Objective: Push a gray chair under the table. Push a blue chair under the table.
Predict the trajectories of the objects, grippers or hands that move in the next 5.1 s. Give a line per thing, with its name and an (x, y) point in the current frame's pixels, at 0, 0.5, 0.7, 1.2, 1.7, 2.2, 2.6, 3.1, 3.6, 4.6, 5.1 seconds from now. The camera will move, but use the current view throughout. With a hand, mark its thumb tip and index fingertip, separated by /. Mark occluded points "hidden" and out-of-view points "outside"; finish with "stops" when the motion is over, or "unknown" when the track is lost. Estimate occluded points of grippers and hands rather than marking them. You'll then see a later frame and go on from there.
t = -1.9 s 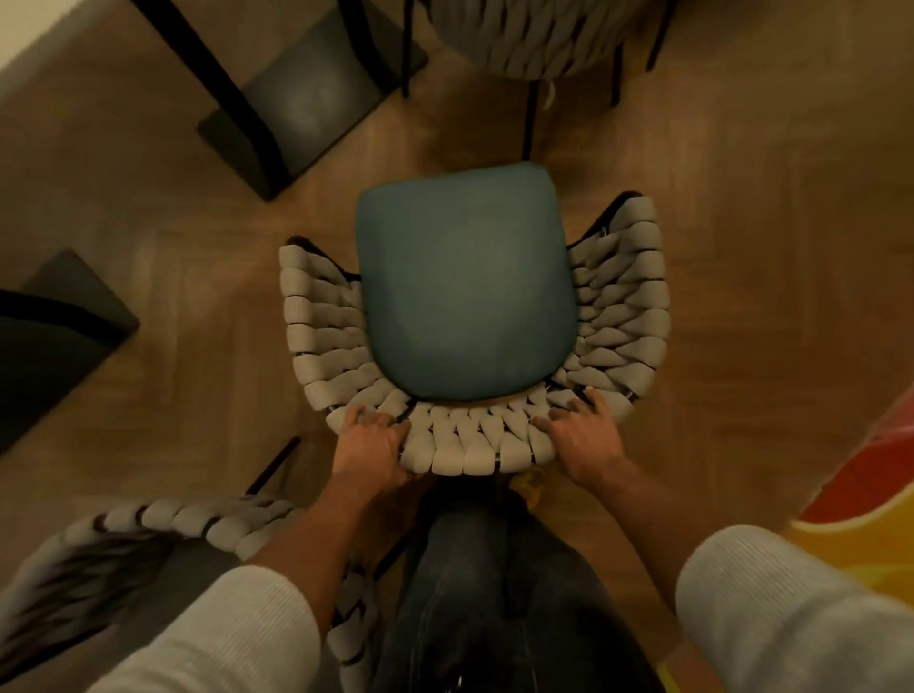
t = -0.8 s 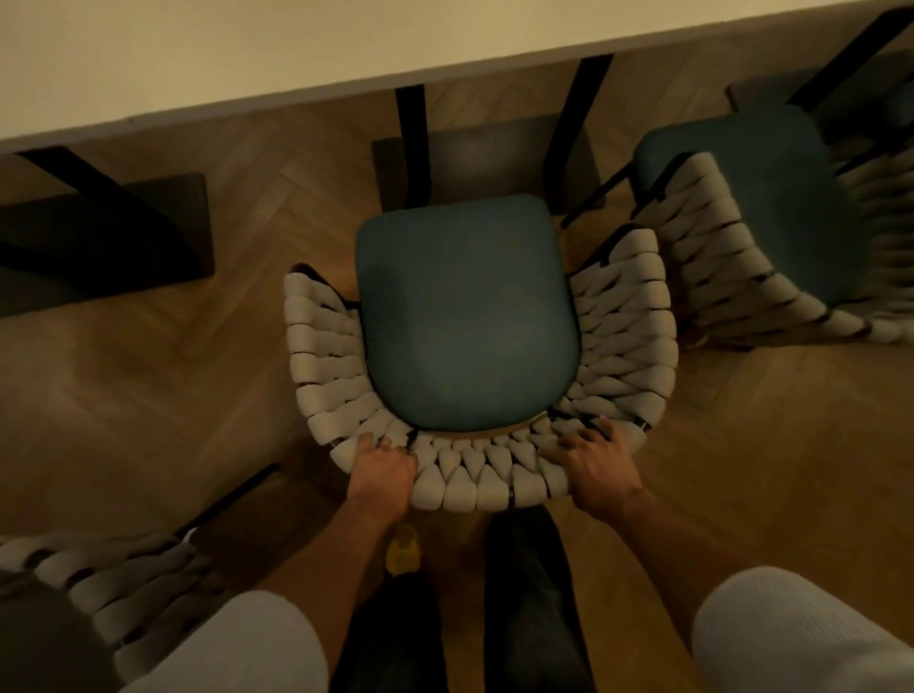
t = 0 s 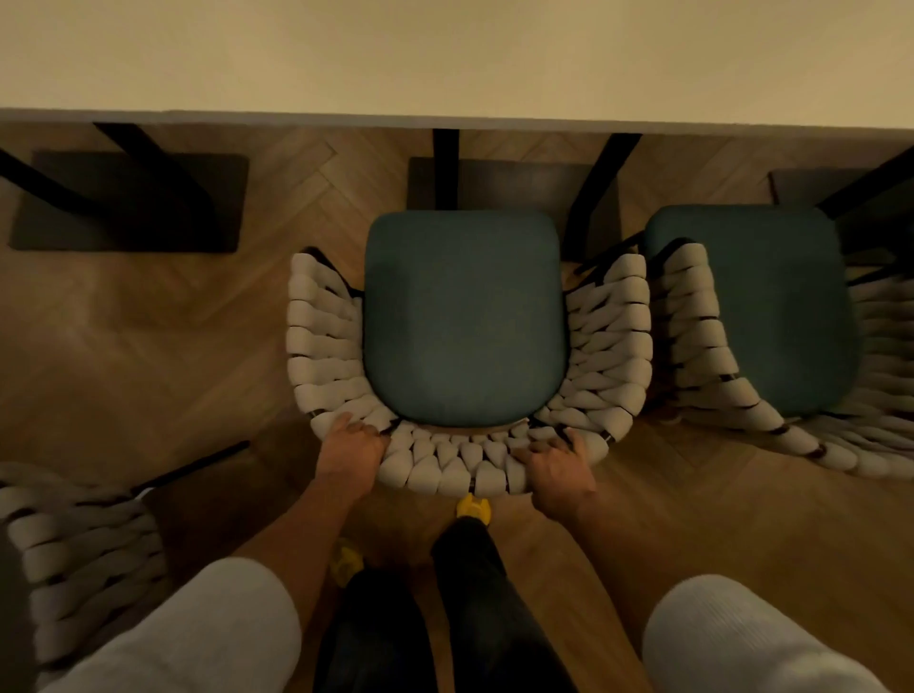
blue chair with woven back: (467, 343) (448, 332) stops
gray chair with woven back: (60, 572) (60, 572) (60, 572) (60, 572) outside outside outside outside (18, 460) (86, 421) (122, 351)
left hand: (374, 456)/(387, 438) (291, 544)/(305, 502) (188, 588)/(203, 548) outside outside outside outside outside outside outside outside
right hand: (536, 487)/(514, 453) (436, 499)/(430, 470) (336, 497)/(335, 469) (94, 557)/(90, 516) outside (51, 528)/(30, 524) (52, 553)/(28, 539) (72, 609)/(74, 556) (51, 609)/(87, 544) (46, 601)/(107, 547) (111, 502)/(159, 458)

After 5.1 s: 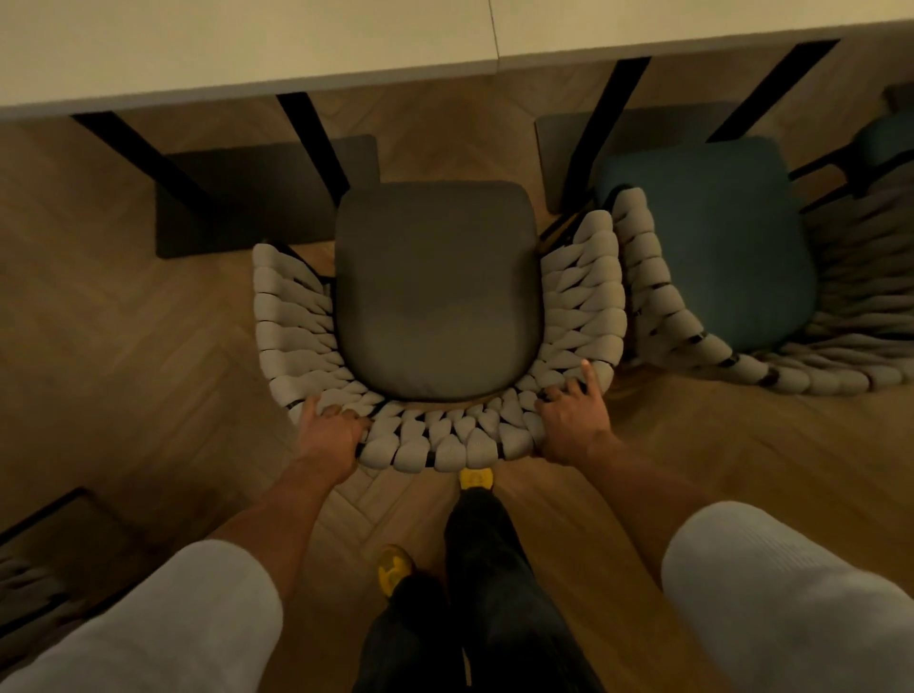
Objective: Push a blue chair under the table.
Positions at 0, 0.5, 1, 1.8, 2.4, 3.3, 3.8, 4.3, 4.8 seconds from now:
gray chair with woven back: (440, 317) (432, 296) (406, 295) stops
blue chair with woven back: (29, 607) (29, 607) (29, 607) (29, 607) (29, 607) outside outside outside outside
left hand: (351, 449)/(369, 424) (340, 430)/(352, 394) (271, 476)/(274, 458) outside outside outside outside outside outside
right hand: (528, 449)/(538, 407) (516, 424)/(530, 384) (460, 442)/(460, 418) (80, 679)/(98, 629) outside outside outside outside outside

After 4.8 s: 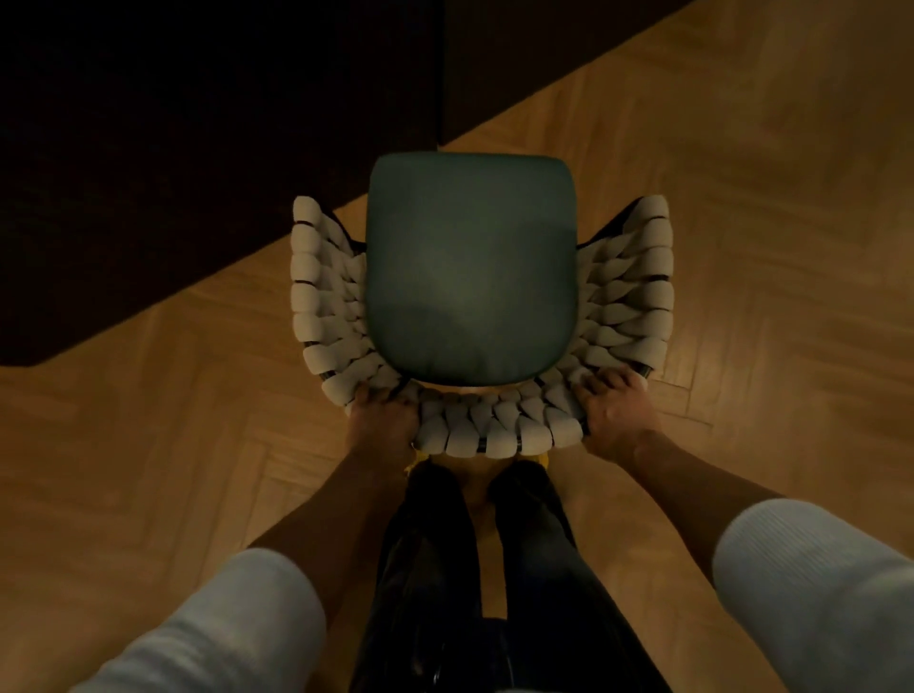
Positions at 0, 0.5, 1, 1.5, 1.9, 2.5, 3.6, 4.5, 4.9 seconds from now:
blue chair with woven back: (476, 297) (534, 275) (607, 286) (604, 330) (569, 364) (472, 424) (461, 536) (493, 630) (492, 638)
left hand: (410, 443)/(411, 419) (430, 332)/(434, 323) (501, 251)/(521, 240) (513, 213)/(533, 227) (490, 210)/(511, 233) (426, 241)/(452, 260) (456, 426)/(467, 442) (487, 582)/(490, 592) (493, 569)/(510, 608)
right hand: (580, 428)/(575, 380) (583, 409)/(596, 371) (596, 380)/(623, 364) (535, 375)/(572, 379) (447, 369)/(490, 392) (299, 346)/(329, 379) (307, 514)/(327, 546) outside (334, 671)/outside

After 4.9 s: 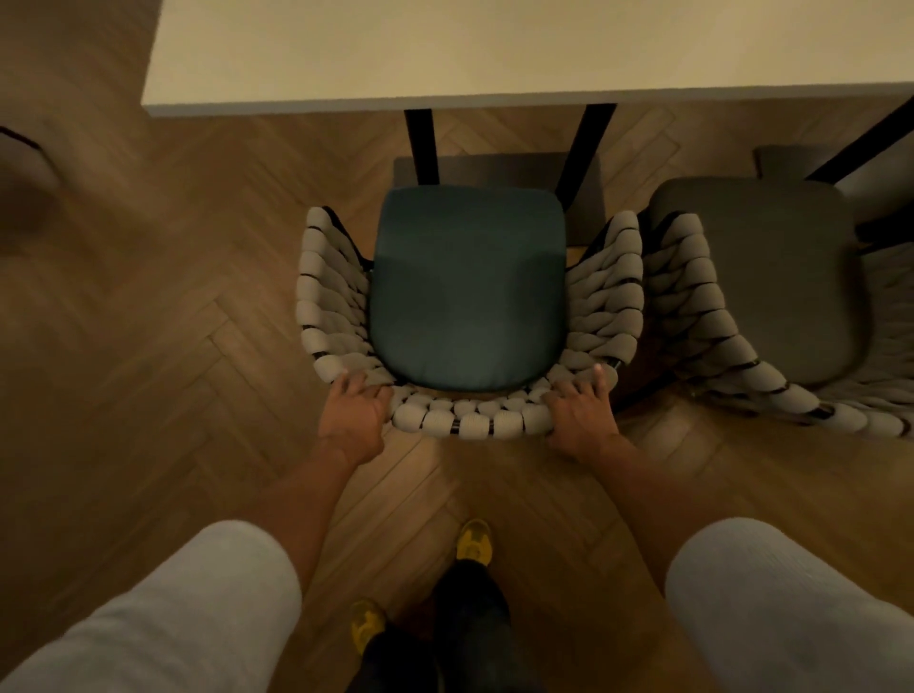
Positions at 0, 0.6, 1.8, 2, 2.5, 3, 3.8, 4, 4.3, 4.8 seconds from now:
blue chair with woven back: (468, 312) (482, 263) (482, 263) (482, 263) hidden hidden hidden hidden hidden hidden
left hand: (374, 433)/(386, 390) (273, 495)/(272, 462) outside outside outside outside outside outside outside outside
right hand: (545, 430)/(545, 396) (437, 464)/(446, 441) (44, 415)/(61, 421) outside/(22, 370) outside outside outside outside outside outside

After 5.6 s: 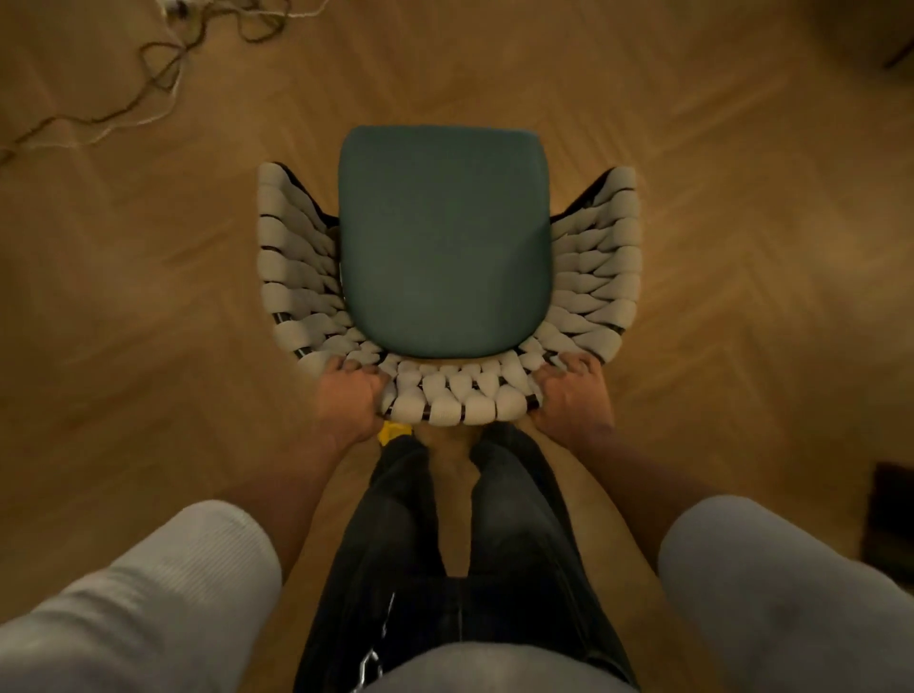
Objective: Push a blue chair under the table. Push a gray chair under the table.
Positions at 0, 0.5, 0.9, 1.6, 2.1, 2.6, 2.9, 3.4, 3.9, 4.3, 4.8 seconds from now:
blue chair with woven back: (447, 269) (543, 299) (609, 345) (647, 456) (667, 512) (735, 515) (793, 522) (854, 528) (891, 544) outside outside
left hand: (380, 419)/(381, 386) (450, 401)/(457, 368) (514, 405)/(530, 380) (566, 420)/(592, 412) (615, 465)/(643, 463) (702, 468)/(723, 468) (779, 474)/(795, 476) (857, 475)/(867, 479) (905, 502)/(913, 496) outside outside
right hand: (532, 410)/(544, 393) (567, 477)/(589, 461) (605, 517)/(629, 511) (562, 561)/(577, 575) (585, 608)/(599, 622) (689, 616)/(702, 623) (766, 618)/(779, 621) (850, 620)/(852, 626) (889, 638)/(888, 642) outside outside

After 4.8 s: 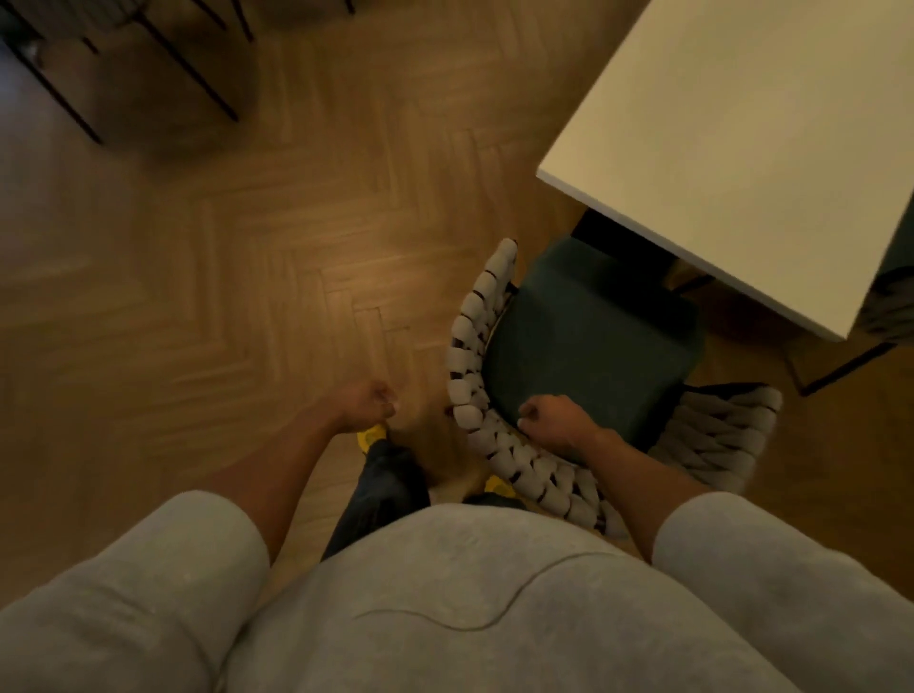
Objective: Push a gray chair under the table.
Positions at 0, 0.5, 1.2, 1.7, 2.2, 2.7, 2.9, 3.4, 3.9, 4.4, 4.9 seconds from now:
blue chair with woven back: (79, 20) (79, 20) (79, 20) (79, 20) (79, 20) (79, 20) (79, 20) (120, 27) (129, 44) (156, 110) (221, 159)
left hand: (397, 407)/(392, 404) (240, 321)/(243, 325) (172, 185)/(176, 196) (146, 62)/(152, 79) outside outside outside outside outside outside outside
right hand: (523, 423)/(525, 421) (374, 290)/(383, 288) (326, 161)/(339, 166) (266, 24)/(282, 35) outside outside outside outside outside outside outside

